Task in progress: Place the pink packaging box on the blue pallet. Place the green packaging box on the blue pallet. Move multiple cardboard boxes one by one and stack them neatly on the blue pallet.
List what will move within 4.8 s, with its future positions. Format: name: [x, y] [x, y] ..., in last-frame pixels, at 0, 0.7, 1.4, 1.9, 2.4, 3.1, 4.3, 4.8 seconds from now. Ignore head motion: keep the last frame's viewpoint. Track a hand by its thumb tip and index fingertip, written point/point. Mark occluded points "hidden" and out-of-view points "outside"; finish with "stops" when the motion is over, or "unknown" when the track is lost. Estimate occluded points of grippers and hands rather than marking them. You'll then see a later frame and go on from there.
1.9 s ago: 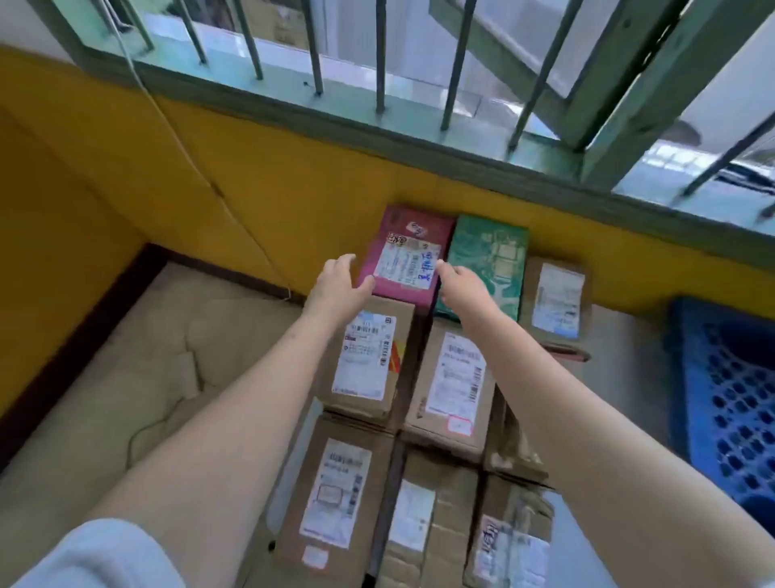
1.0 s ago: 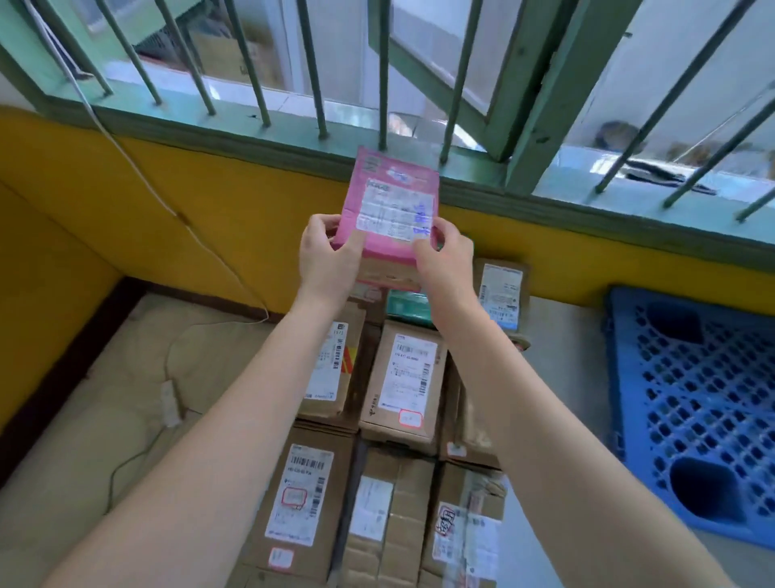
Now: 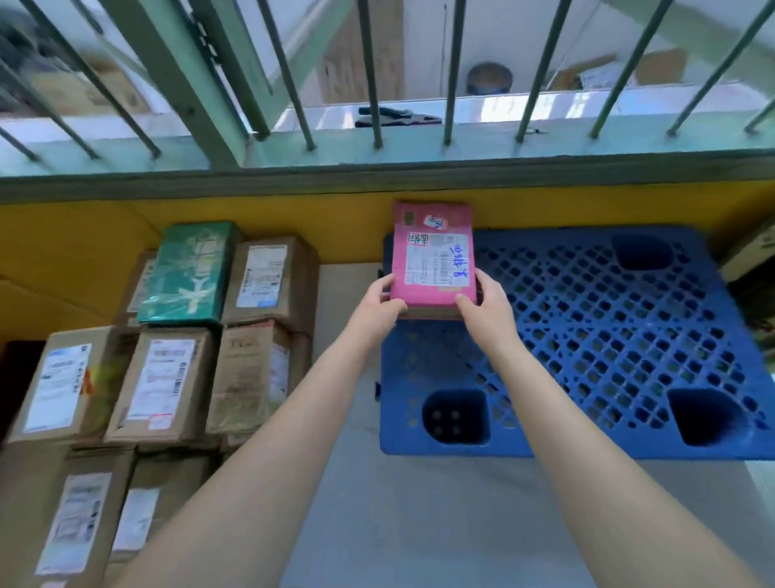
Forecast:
green packaging box: [189, 273] [189, 273] [162, 258] [279, 288] [438, 393] [440, 386] stops
creased cardboard box with blue-marked label: [269, 280] [269, 280] [269, 280] [269, 280] [269, 280] [269, 280] [412, 197] [552, 243]
left hand: [401, 304]/[393, 276] [118, 337]/[113, 322] [125, 276]/[118, 271] [229, 311]/[213, 306] [407, 422]/[385, 388] [231, 384]/[225, 361] [376, 216]/[362, 204] [544, 272]/[536, 261]
right hand: [460, 292]/[463, 267] [188, 309]/[215, 277] [173, 267]/[182, 248] [318, 342]/[321, 273] [472, 429]/[488, 391] [359, 349]/[381, 301] [445, 215]/[451, 188] [594, 259]/[590, 234]

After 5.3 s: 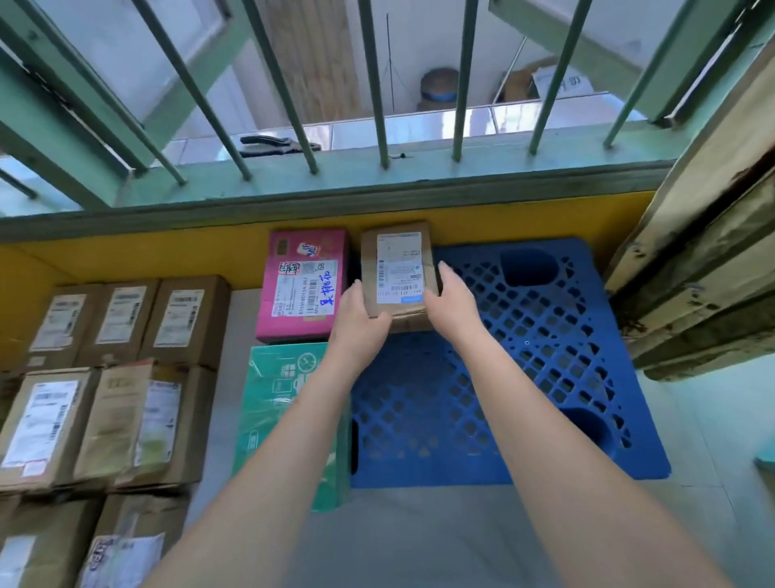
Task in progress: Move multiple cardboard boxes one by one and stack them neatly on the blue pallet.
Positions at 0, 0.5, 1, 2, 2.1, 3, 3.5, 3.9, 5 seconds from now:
narrow cardboard box with yellow patches: [131, 421] [131, 421] [119, 410] [413, 383] [421, 391] [413, 401] stops
cardboard box with white label and red sticker: [42, 427] [42, 427] [42, 427] [42, 427] [42, 427] [42, 427] [42, 427] [29, 433] [247, 313]
left hand: [385, 310]/[359, 278] [118, 410]/[112, 387] [93, 446]/[79, 429] [394, 439]/[374, 397] [410, 438]/[386, 406] [398, 456]/[394, 424] [8, 495]/[15, 462] outside [228, 380]/[199, 337]
right hand: [428, 285]/[439, 259] [167, 324]/[189, 284] [115, 428]/[122, 423] [440, 419]/[437, 395] [449, 426]/[450, 400] [440, 442]/[452, 401] [99, 406]/[133, 349] [5, 464]/[49, 413] [272, 355]/[298, 309]

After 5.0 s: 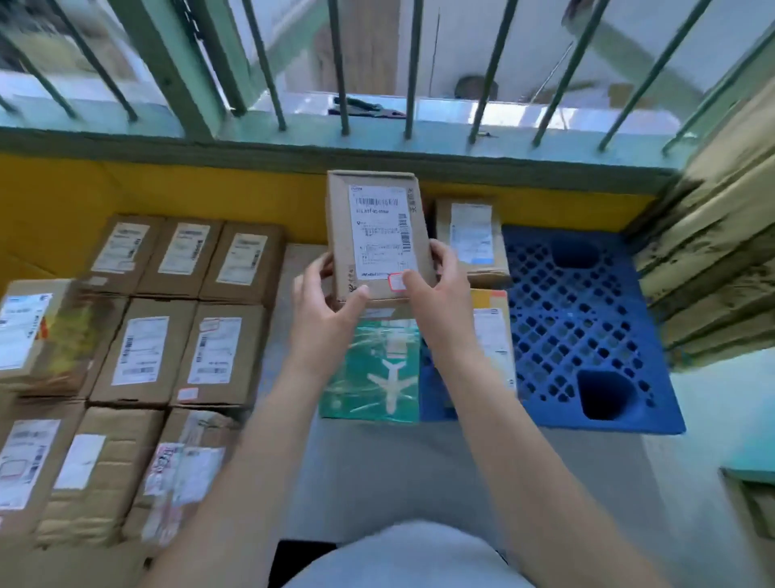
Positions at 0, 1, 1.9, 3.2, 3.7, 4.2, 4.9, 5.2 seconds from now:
cardboard box with white label and red sticker: [379, 236] [549, 248] hidden [555, 248] stops
cardboard box with red-yellow tape: [42, 333] [42, 333] [42, 333] [182, 251] [614, 295] [585, 353] [578, 354] [577, 363]
left hand: [369, 286]/[334, 251] [556, 278]/[549, 254] [156, 352]/[146, 337] [129, 310]/[102, 286] [634, 389]/[600, 315] [592, 416]/[587, 381] [592, 418]/[567, 380] [543, 364]/[521, 323]
right hand: [403, 271]/[422, 239] [582, 271]/[579, 242] [173, 276]/[199, 244] [177, 207]/[206, 182] [653, 272]/[703, 242] [620, 370]/[619, 355] [611, 371]/[602, 360] [597, 296]/[608, 276]

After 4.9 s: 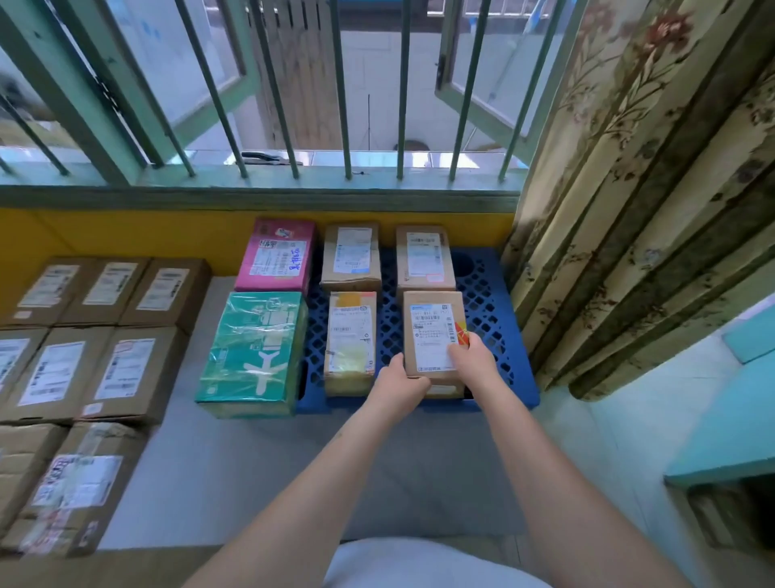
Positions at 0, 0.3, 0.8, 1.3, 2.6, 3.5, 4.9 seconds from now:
clear-taped cardboard box with red print: [75, 485] [75, 485] [75, 485] [72, 485] [249, 262] [493, 262] hidden
wrinkled cardboard box with small white label: [22, 467] [22, 467] [22, 467] [22, 467] [22, 467] hidden outside
left hand: [425, 381]/[416, 356] [342, 319]/[336, 294] [26, 525]/[30, 519] [29, 545]/[37, 540] [212, 312]/[231, 299] [498, 279]/[496, 281] outside
right hand: [453, 346]/[450, 339] [405, 273]/[425, 263] [40, 407]/[60, 378] [97, 442]/[112, 432] [247, 278]/[278, 264] [515, 277]/[515, 277] outside/[8, 426]

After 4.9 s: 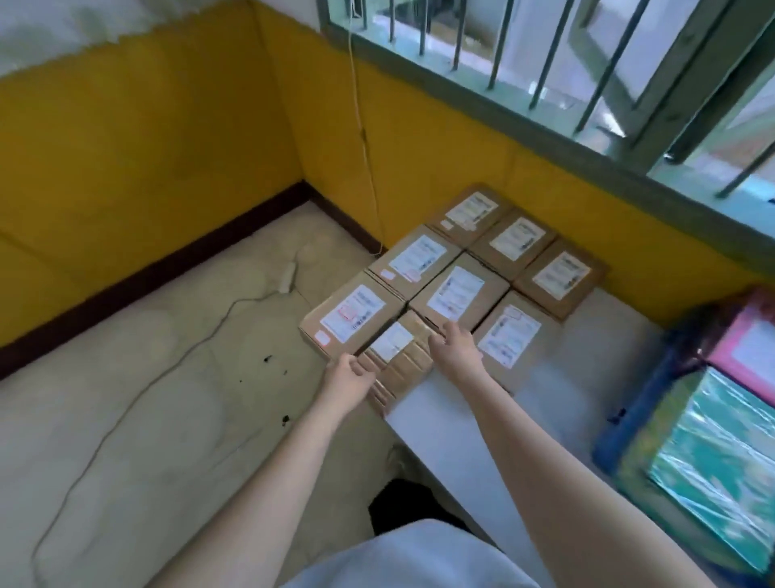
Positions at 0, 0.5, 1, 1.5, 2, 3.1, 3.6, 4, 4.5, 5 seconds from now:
wrinkled cardboard box with small white label: [397, 356] [403, 354] [511, 378] outside outside outside outside stops
flat cardboard box with red-circled label: [351, 315] [351, 315] [351, 315] [351, 315] [351, 315] [351, 315] [351, 315] [351, 315] [353, 315] [393, 275]
left hand: [374, 371]/[362, 365] [386, 364]/[365, 356] [489, 397]/[475, 360] outside outside outside [731, 443]/[717, 411] [332, 322]/[330, 311] [324, 317]/[323, 310] [360, 284]/[359, 266]
right hand: [435, 336]/[442, 334] [434, 327]/[442, 333] [606, 349]/[592, 351] outside outside outside outside [443, 313]/[435, 321] [380, 307]/[378, 309] [427, 290]/[417, 275]

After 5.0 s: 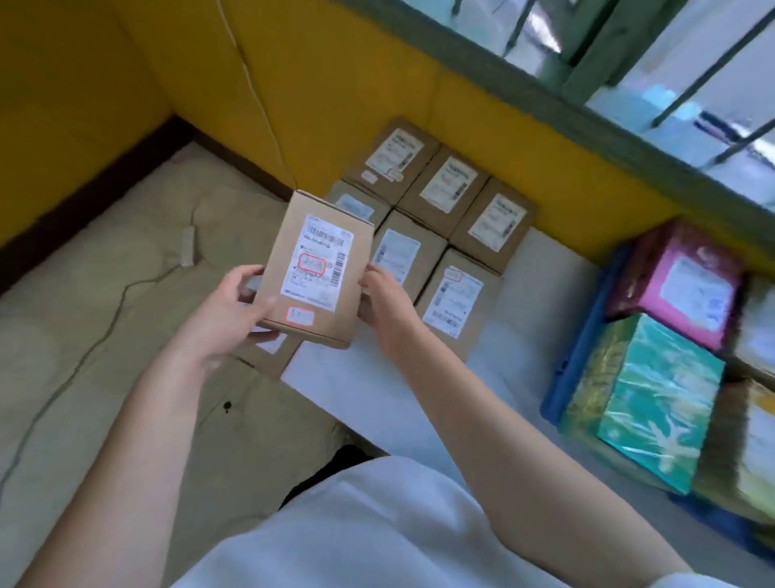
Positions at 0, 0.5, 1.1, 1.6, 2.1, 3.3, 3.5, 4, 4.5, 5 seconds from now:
flat cardboard box with red-circled label: [315, 267] [709, 278] [689, 276] [679, 272] stops
flat cardboard box with barcode label: [269, 348] [269, 348] [269, 348] [269, 348] [269, 348] [273, 331] [315, 312] [687, 386] [682, 407] [669, 395]
left hand: [275, 295]/[269, 269] [684, 301]/[664, 283] [685, 313]/[672, 292] [677, 303]/[666, 283] [557, 282]/[549, 266] [232, 354]/[224, 333] [273, 339]/[264, 318] [637, 397]/[627, 360] [644, 413]/[632, 387] [611, 386]/[600, 349]
right hand: [361, 285]/[346, 266] [774, 351]/outside [734, 346]/[734, 331] [717, 338]/[718, 329] [749, 302]/outside [306, 320]/[310, 319] [350, 294]/[352, 297] [754, 394]/[768, 376] [741, 419]/[739, 401] [748, 370]/outside

